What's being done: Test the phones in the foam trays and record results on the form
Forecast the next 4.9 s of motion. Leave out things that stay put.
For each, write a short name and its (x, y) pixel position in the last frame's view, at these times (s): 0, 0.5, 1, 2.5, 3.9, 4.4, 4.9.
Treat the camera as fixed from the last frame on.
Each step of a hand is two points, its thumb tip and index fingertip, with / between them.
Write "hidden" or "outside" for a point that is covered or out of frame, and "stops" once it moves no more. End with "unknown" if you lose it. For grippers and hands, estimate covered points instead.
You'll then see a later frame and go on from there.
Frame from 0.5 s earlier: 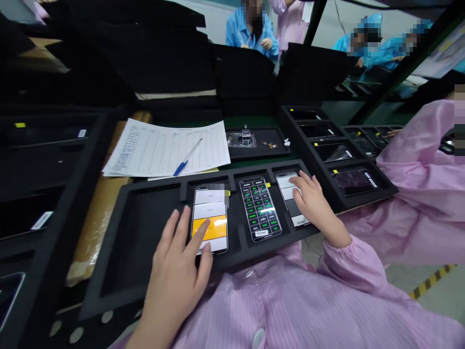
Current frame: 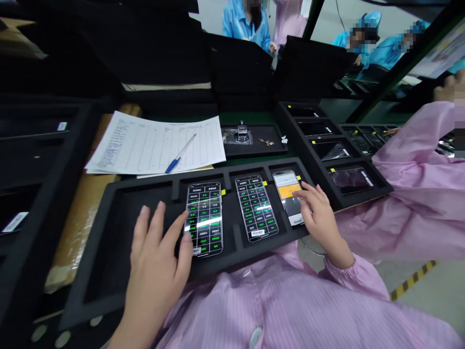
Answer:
smartphone with yellow sticker: (204, 219) (204, 219) (204, 219) (204, 219) hidden hidden (195, 226)
smartphone with yellow sticker: (291, 197) (291, 197) (291, 197) (291, 197) (324, 192) (315, 198) (309, 202)
left hand: (187, 238)/(192, 209) (187, 237)/(193, 208) (188, 233)/(191, 212) (199, 222)/(199, 205) unknown
right hand: (303, 203)/(293, 198) (312, 198)/(302, 188) (292, 201)/(280, 191) (303, 198)/(295, 188) (325, 187)/(329, 165) unknown

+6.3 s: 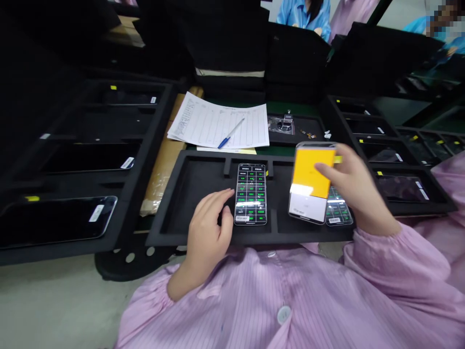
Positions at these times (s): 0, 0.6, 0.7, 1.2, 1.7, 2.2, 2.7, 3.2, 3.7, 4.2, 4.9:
smartphone with yellow sticker: (251, 194) (251, 194) (251, 194) (251, 194) (252, 192) (256, 193) (249, 174) (254, 176) (251, 177) (252, 178) (252, 187)
smartphone with yellow sticker: (312, 183) (297, 192) stops
small metal test plug: hidden hidden hidden hidden hidden hidden (299, 164) (287, 215) (286, 223) hidden hidden
left hand: (227, 207)/(235, 193) (227, 226)/(238, 210) (229, 228)/(239, 213) (236, 230)/(250, 204) (246, 198)/(231, 172) (257, 191)/(254, 183) (250, 173)/(244, 162) (252, 178)/(247, 168) (254, 180)/(246, 167) (255, 179)/(248, 168) (296, 209)/(286, 182)
right hand: (311, 168)/(314, 159) (303, 222)/(289, 208) (299, 224)/(284, 210) (357, 221)/(345, 212) (335, 160)/(327, 156) (303, 131)/(307, 132) (303, 161)/(298, 153) (289, 222)/(298, 225) (287, 230)/(297, 233) (266, 226)/(272, 214) (319, 131)/(318, 130)

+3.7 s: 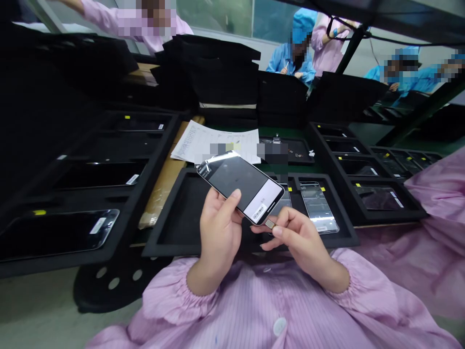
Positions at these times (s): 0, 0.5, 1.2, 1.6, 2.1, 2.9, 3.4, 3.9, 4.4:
smartphone with yellow sticker: (240, 186) (242, 188) (244, 198) stops
smartphone with yellow sticker: (283, 201) (283, 201) (283, 201) (293, 204) (301, 186) (285, 198) (292, 213) stops
smartphone with yellow sticker: (318, 207) (318, 207) (318, 207) (318, 207) (318, 207) (318, 207) (318, 207) (316, 196) (314, 181)
small metal test plug: hidden hidden (301, 149) (312, 216) (309, 218) hidden hidden hidden hidden
small metal test plug: hidden hidden hidden hidden hidden hidden hidden (349, 222) (330, 218)
left hand: (242, 188)/(236, 179) (243, 189)/(239, 181) (284, 218)/(275, 195) (291, 200)/(284, 198) (291, 184)/(285, 181) (287, 196)/(278, 189) (326, 191)/(318, 189) unknown
right hand: (269, 228)/(280, 234) (255, 231)/(261, 222) (301, 150)/(301, 149) (313, 217)/(309, 213) (310, 221)/(313, 230) (300, 165)/(303, 164) (295, 137)/(298, 140) (350, 223)/(347, 212) (332, 219)/(336, 230)

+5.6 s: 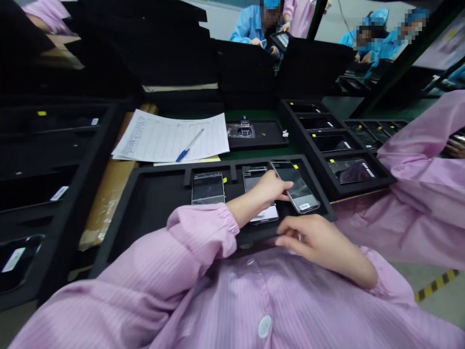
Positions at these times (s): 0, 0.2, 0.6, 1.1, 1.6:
smartphone with yellow sticker: (258, 189) (258, 189) (260, 193) (264, 179) (265, 184)
left hand: (295, 183)/(291, 179) (295, 175)/(284, 170) (254, 185)/(250, 187) (268, 180)/(265, 173) (269, 182)/(261, 177)
right hand: (275, 234)/(282, 241) (261, 222)/(255, 217) (267, 207)/(271, 186) (272, 223)/(282, 190) (269, 219)/(274, 204)

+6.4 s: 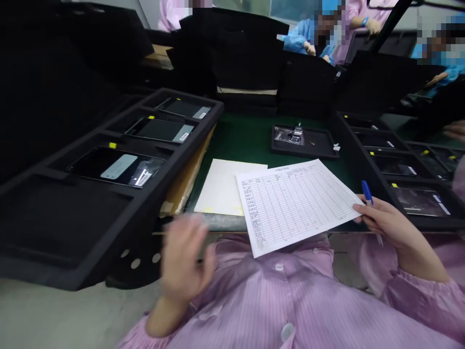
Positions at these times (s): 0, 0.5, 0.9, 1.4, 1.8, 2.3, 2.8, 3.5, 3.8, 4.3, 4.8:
printed paper form: (298, 204) (303, 195) (301, 196) (300, 188) (291, 193) (283, 185) stops
blue-capped ballpoint pen: (372, 210) (375, 208) (368, 209) (364, 197) (360, 200) (268, 174) (268, 163) (278, 168) (285, 172) stops
pale yellow sticker sheet: (229, 187) (230, 164) (234, 158) stops
right hand: (349, 205)/(349, 203) (356, 201)/(357, 201) (347, 201)/(355, 205) (344, 191)/(353, 196) (366, 175)/(335, 177) (259, 173)/(252, 169) (253, 168)/(258, 166) (250, 160)/(249, 168) (258, 174)/(266, 189) (269, 159)/(269, 181) (268, 161)/(268, 182)

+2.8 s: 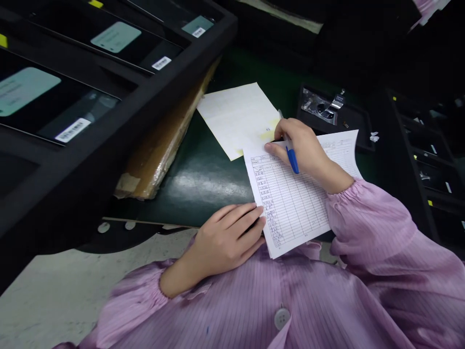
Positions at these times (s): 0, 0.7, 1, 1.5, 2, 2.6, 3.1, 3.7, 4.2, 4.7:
blue-capped ballpoint pen: (288, 142) (319, 159) (327, 167) (321, 162) (320, 162) (330, 162) (330, 163) (330, 163) (343, 190) (365, 235)
left hand: (261, 234)/(266, 223) (272, 236)/(272, 213) (272, 234)/(271, 210) stops
right hand: (266, 146)/(274, 143) (278, 136)/(268, 146) (282, 160)/(285, 182) (303, 140)/(291, 172) (300, 142)/(289, 172) (282, 154)/(295, 176) stops

